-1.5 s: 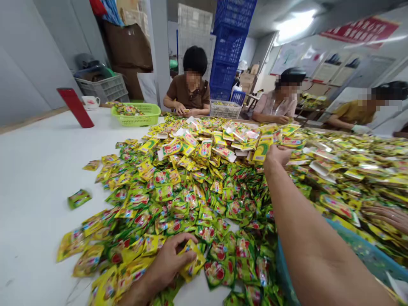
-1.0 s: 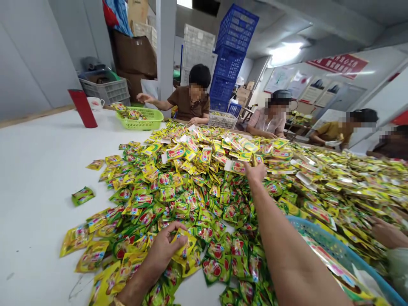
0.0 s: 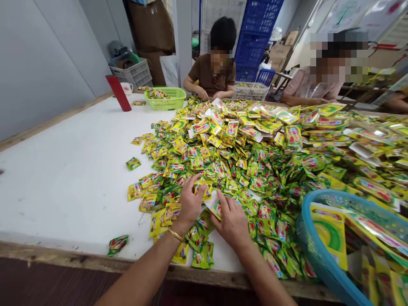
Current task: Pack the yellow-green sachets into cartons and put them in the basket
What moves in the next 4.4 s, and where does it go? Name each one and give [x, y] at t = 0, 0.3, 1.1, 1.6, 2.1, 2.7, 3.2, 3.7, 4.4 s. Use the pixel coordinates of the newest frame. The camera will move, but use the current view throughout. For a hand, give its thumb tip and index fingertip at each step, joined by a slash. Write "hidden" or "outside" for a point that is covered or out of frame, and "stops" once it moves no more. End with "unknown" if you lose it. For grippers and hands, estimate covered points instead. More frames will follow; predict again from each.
yellow-green carton: [215, 205] [220, 209] [218, 213] [220, 215] [217, 212] [257, 197] hidden hidden hidden
yellow-green carton: [293, 136] [293, 136] [293, 136] [293, 136] [293, 136] [293, 136] [293, 136] [284, 133] [259, 222]
yellow sachet: [203, 190] [212, 199] [215, 203] hidden hidden hidden hidden hidden hidden
left hand: [204, 184]/[202, 176] [214, 195]/[216, 192] [219, 201]/[222, 202] [220, 204]/[224, 211] [223, 209]/[224, 217] [239, 207]/[242, 194] [223, 185]/[227, 186] [217, 187]/[220, 170] [221, 186]/[219, 191]
right hand: [212, 211]/[218, 190] [215, 210]/[224, 189] [213, 213]/[222, 191] [213, 212]/[223, 191] [209, 214]/[219, 191] [263, 206]/[278, 183] [339, 180]/[334, 167] [274, 133]/[281, 133] [255, 204]/[264, 199]

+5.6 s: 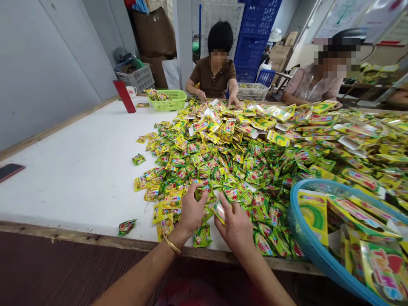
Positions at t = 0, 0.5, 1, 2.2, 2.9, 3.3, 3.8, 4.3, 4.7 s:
yellow-green carton: [221, 211] [220, 214] [219, 218] [249, 206] hidden hidden hidden hidden hidden
yellow-green carton: [199, 126] [199, 126] [199, 126] [199, 126] [201, 124] [240, 173] [224, 207] [229, 211] [227, 211]
yellow-green sachet: [203, 189] [213, 196] hidden hidden hidden hidden hidden hidden hidden
left hand: [206, 192]/[206, 188] [214, 195]/[216, 192] [216, 203]/[217, 211] [225, 196]/[230, 195] [203, 133]/[200, 120] [232, 176]/[239, 161] [191, 187]/[192, 190] [207, 203]/[203, 205] [209, 214]/[208, 209]
right hand: [219, 214]/[220, 194] [218, 215]/[221, 195] [216, 219]/[218, 199] [249, 215]/[260, 194] [232, 213]/[226, 200] [236, 193]/[246, 173] [231, 212]/[224, 195] [227, 216]/[231, 196] [229, 217]/[227, 200]

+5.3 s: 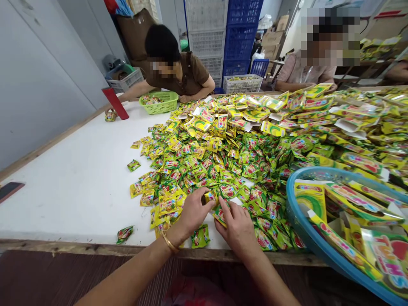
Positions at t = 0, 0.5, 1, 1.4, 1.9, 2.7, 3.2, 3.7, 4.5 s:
yellow-green carton: [221, 215] [218, 217] [219, 219] [220, 219] [220, 216] [230, 215] [264, 210] hidden hidden
left hand: [214, 202]/[213, 197] [215, 209]/[215, 212] [214, 205]/[216, 212] [217, 206]/[219, 213] [213, 211]/[217, 205] [222, 212]/[220, 208] [224, 192]/[221, 191] [191, 145]/[193, 142] [230, 162]/[236, 149]
right hand: [218, 217]/[220, 198] [216, 220]/[219, 201] [215, 223]/[219, 203] [216, 222]/[221, 201] [215, 222]/[219, 201] [213, 223]/[220, 199] [239, 213]/[252, 189] [254, 205]/[256, 186] [242, 186]/[234, 178]

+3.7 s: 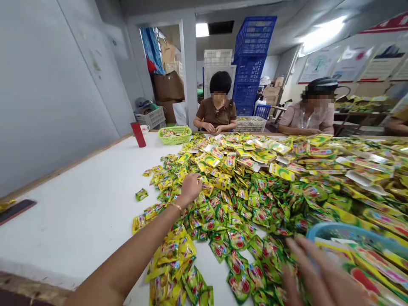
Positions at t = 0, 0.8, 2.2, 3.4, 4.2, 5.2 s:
yellow-green carton: hidden [238, 194] [217, 266] [215, 267] [220, 265] hidden
yellow-green sachet: hidden hidden [186, 252] [207, 253] hidden hidden
left hand: [201, 181]/[202, 178] [240, 205]/[245, 192] [187, 240]/[186, 244] [209, 254]/[217, 255] [215, 249]/[223, 243] [197, 189]/[200, 186]
right hand: [269, 266]/[270, 241] [254, 236]/[243, 224] [217, 272]/[215, 243] [213, 274]/[218, 242] [216, 270]/[222, 241] unknown

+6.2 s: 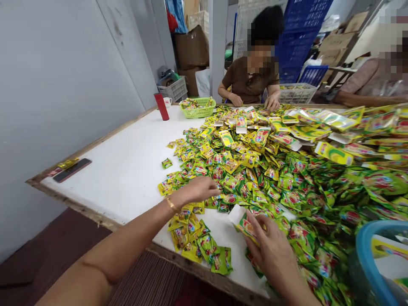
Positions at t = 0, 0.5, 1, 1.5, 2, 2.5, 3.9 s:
yellow-green carton: [245, 223] [255, 229] [254, 234] [250, 238] [252, 240] [250, 244] [251, 241]
yellow sachet: hidden [212, 227] [226, 263] [241, 212] [241, 226] [238, 235] [244, 230]
left hand: [221, 198]/[216, 205] [211, 221]/[209, 222] [229, 248]/[229, 250] [236, 202]/[231, 206] [241, 218]/[245, 217] [245, 224]/[247, 229] [245, 226]/[249, 220]
right hand: [247, 232]/[246, 210] [252, 239]/[256, 215] [250, 241]/[258, 219] [248, 240]/[251, 220] [247, 240]/[256, 219] [244, 244]/[250, 220] [247, 241]/[257, 219]

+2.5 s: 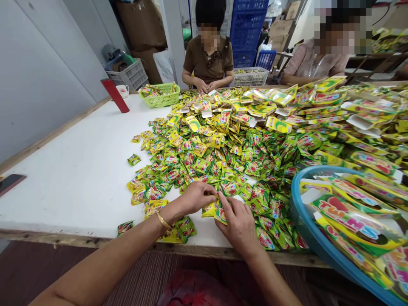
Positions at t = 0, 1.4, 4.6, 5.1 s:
yellow-green carton: hidden hidden [231, 204] [222, 208]
left hand: [215, 198]/[217, 201] [216, 199]/[219, 194] [194, 178]/[190, 185] [165, 209]/[167, 211]
right hand: [217, 214]/[219, 193] [219, 211]/[225, 191] [227, 209]/[233, 187] [224, 213]/[224, 191]

